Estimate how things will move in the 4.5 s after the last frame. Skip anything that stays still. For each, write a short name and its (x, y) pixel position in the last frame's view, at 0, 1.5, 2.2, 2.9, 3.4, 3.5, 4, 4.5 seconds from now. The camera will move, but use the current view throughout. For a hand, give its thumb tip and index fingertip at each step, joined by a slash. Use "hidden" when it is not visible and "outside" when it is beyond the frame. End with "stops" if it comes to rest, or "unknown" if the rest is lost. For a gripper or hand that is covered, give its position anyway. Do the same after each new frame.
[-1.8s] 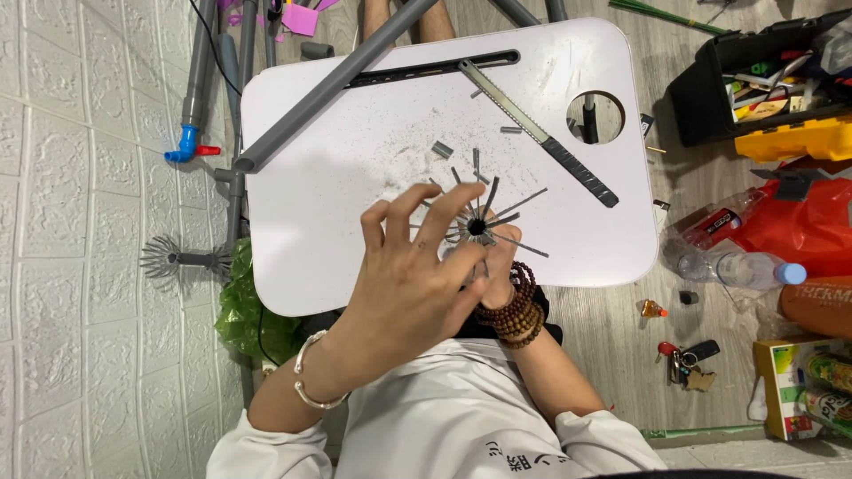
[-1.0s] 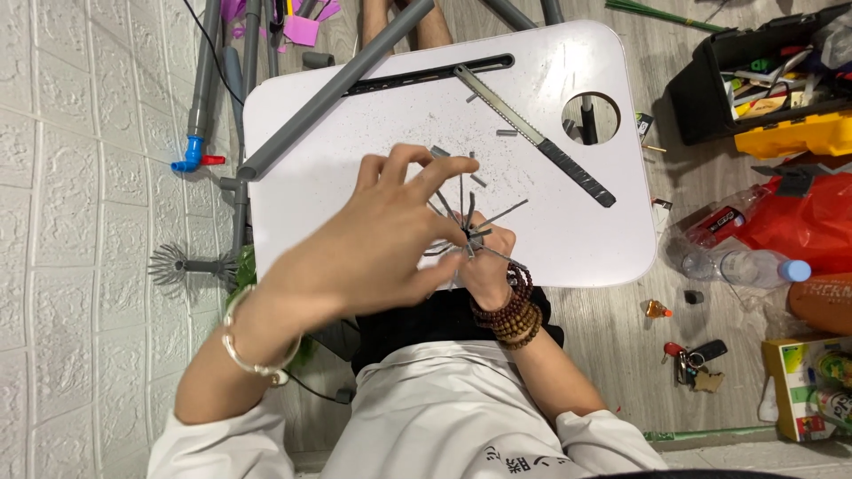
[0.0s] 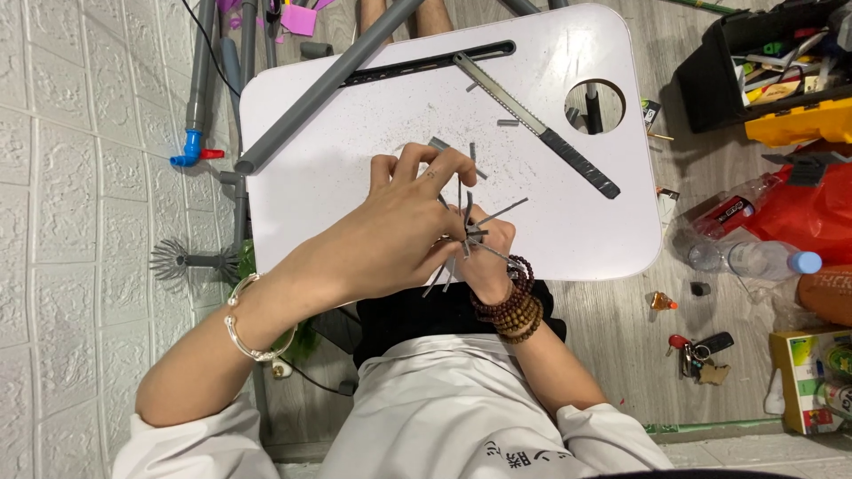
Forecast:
gray PVC pipe piece with splayed strips: (473, 233) (465, 224) (466, 222) (481, 216) (480, 219) (485, 221) stops
left hand: (456, 254)/(446, 252) (460, 270)/(452, 255) (454, 264)/(453, 251) (457, 275)/(458, 246) (456, 287)/(472, 267) (454, 299)/(472, 280) (474, 298)/(476, 288) (468, 286)/(476, 279)
right hand: (448, 218)/(451, 211) (457, 217)/(455, 210) (456, 227)/(466, 229) (451, 235)/(453, 228) (472, 225)/(470, 223) (468, 225)/(471, 234) (461, 228)/(458, 221) (485, 226)/(467, 215)

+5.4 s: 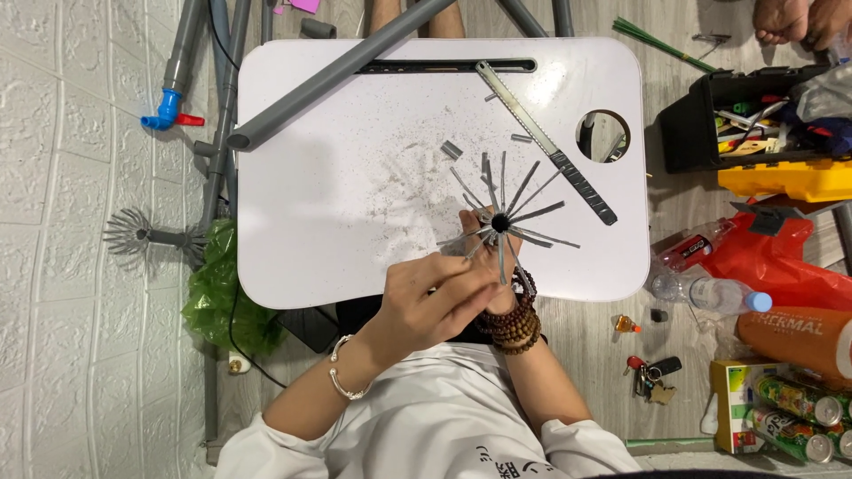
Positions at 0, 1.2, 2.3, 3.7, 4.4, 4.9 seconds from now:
gray PVC pipe piece with splayed strips: (501, 222) (503, 222) (503, 223) (488, 220) (482, 228) (481, 226)
left hand: (494, 290)/(491, 275) (477, 266)/(502, 254) (496, 281)/(498, 257) (503, 278)/(493, 264) (502, 275)/(496, 273) (505, 273)/(490, 269)
right hand: (474, 243)/(473, 222) (479, 223)/(478, 214) (484, 224)/(477, 222) (467, 236)/(469, 244) (463, 233)/(473, 247) (459, 232)/(463, 237)

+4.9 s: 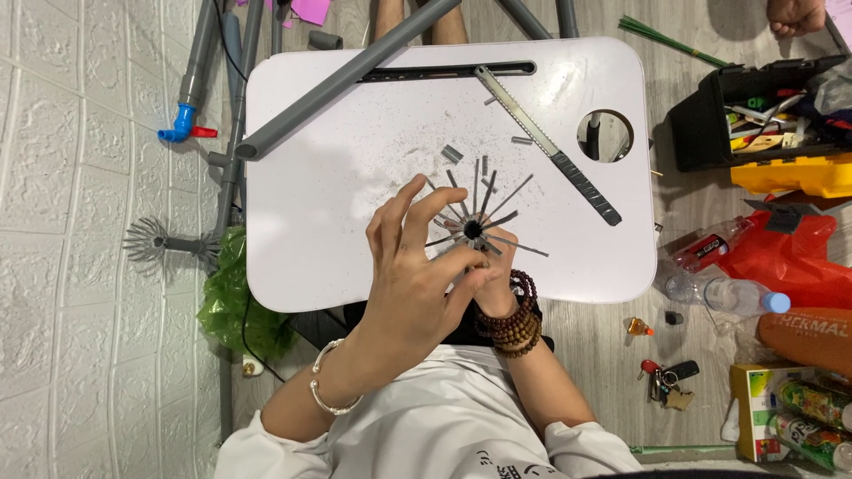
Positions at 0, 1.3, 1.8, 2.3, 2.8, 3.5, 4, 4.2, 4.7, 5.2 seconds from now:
gray PVC pipe piece with splayed strips: (473, 230) (466, 232) (473, 235) (471, 234) (477, 225) (480, 227) (486, 227) (485, 225) (490, 229) (483, 226)
left hand: (494, 276)/(480, 273) (470, 275)/(458, 261) (465, 270)/(452, 248) (459, 256)/(459, 246) (455, 276)/(461, 249) (470, 280)/(487, 278) (438, 277)/(485, 268) (462, 289)/(492, 265) (492, 278)/(492, 275) (490, 281)/(485, 278)

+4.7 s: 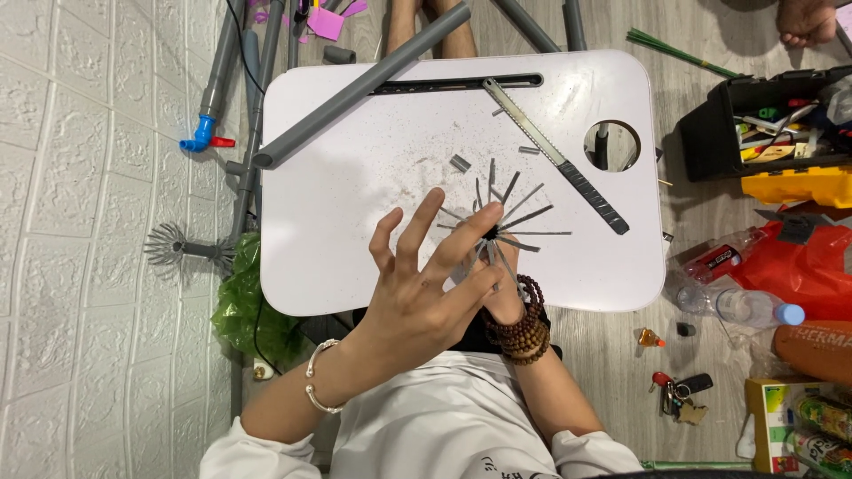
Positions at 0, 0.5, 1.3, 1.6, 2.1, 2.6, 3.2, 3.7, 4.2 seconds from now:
gray PVC pipe piece with splayed strips: (493, 233) (486, 231) (486, 239) (483, 240) (478, 238) stops
left hand: (494, 280)/(493, 277) (491, 283)/(487, 280) (482, 289)/(475, 270) (482, 284)/(477, 272) (488, 307)/(480, 286) (482, 303)/(475, 291) (485, 298)/(469, 286) (479, 314)/(458, 292) (500, 265)/(478, 264)
right hand: (461, 241)/(460, 246) (457, 239)/(457, 236) (457, 247)/(456, 238) (488, 247)/(461, 239) (456, 263)/(453, 246) (457, 251)/(453, 235) (452, 252)/(451, 238) (458, 238)/(451, 239) (450, 251)/(455, 256)

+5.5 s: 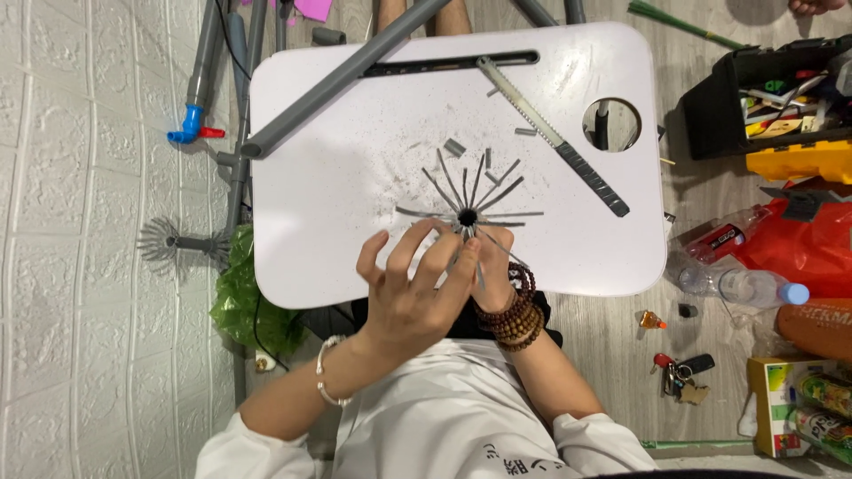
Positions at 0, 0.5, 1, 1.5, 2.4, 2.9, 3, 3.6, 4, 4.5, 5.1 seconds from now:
left hand: (470, 262)/(471, 242) (475, 283)/(476, 267) (482, 277)/(475, 268) (485, 282)/(467, 261) (476, 284)/(469, 278) (475, 281)/(474, 279) (476, 285)/(472, 280) (476, 272)/(463, 270) (477, 279)/(453, 271) (487, 265)/(469, 264) (468, 245)/(453, 243)
right hand: (447, 241)/(453, 239) (448, 258)/(443, 229) (447, 244)/(443, 235) (445, 237)/(440, 228) (458, 275)/(445, 223) (455, 254)/(443, 224) (472, 282)/(443, 230) (442, 242)/(435, 229) (449, 254)/(440, 239) (438, 243)/(446, 248) (454, 231)/(462, 235)

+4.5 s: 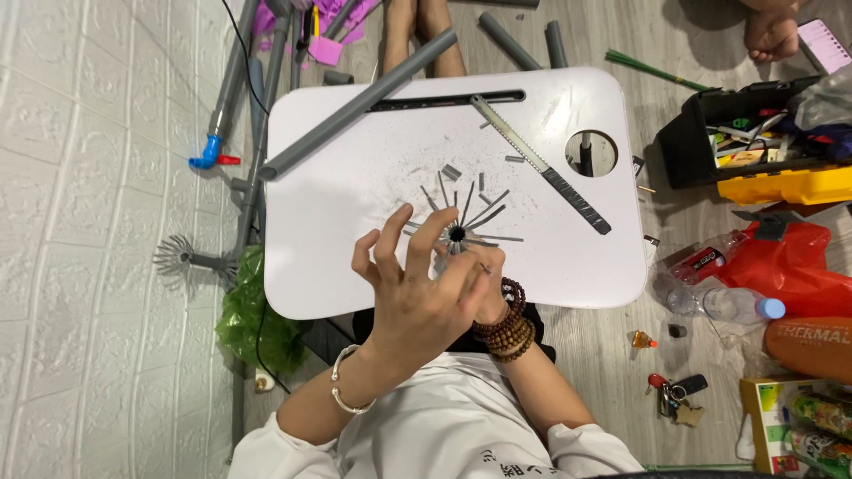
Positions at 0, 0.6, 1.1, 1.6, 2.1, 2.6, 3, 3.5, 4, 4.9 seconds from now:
gray PVC pipe piece with splayed strips: (457, 234) (461, 236) (467, 247) (467, 248) (466, 252) (467, 252) (461, 244) (467, 247) (472, 248) (474, 230)
left hand: (481, 270)/(464, 268) (463, 249)/(449, 248) (467, 275)/(461, 268) (477, 291)/(465, 279) (468, 283)/(462, 276) (471, 290)/(469, 282) (469, 278)/(456, 267) (459, 255)/(452, 251) (470, 266)/(459, 259) (455, 286)/(448, 267)
right hand: (436, 256)/(444, 261) (451, 244)/(458, 249) (454, 247)/(464, 252) (452, 251)/(455, 235) (447, 246)/(464, 259) (444, 251)/(454, 254) (447, 248)/(451, 244) (453, 244)/(459, 253) (453, 248)/(462, 256) (459, 239)/(456, 240)

